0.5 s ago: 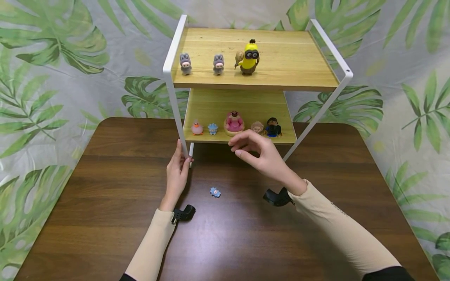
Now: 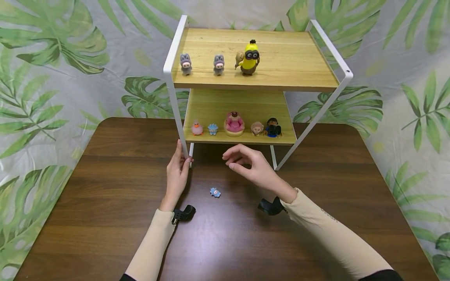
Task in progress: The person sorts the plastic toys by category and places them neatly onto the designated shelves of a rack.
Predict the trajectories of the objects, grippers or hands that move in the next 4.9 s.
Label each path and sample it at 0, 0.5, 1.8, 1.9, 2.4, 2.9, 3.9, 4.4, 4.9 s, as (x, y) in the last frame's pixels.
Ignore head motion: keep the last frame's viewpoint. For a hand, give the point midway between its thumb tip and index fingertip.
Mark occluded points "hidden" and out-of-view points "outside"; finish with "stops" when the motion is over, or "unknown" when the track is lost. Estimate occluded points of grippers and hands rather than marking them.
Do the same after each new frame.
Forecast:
small blue figurine with hat: (215, 192) (215, 192) (215, 192) (215, 192) (215, 193) (220, 192) (229, 179) (237, 168) (246, 157)
right hand: (229, 161) (224, 175) (217, 191) (216, 191) (217, 193) (221, 193) (230, 179) (238, 168) (247, 156)

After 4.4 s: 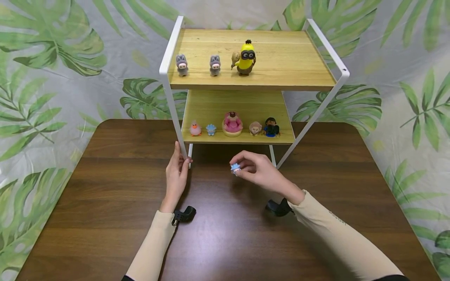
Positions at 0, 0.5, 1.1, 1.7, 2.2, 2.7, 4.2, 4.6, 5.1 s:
small blue figurine with hat: (235, 168) (244, 157) (255, 139) (263, 125) (272, 107) (280, 89) (280, 63) stops
right hand: (236, 168) (245, 156) (257, 140) (266, 125) (275, 108) (283, 88) (279, 62) (278, 64) (282, 61)

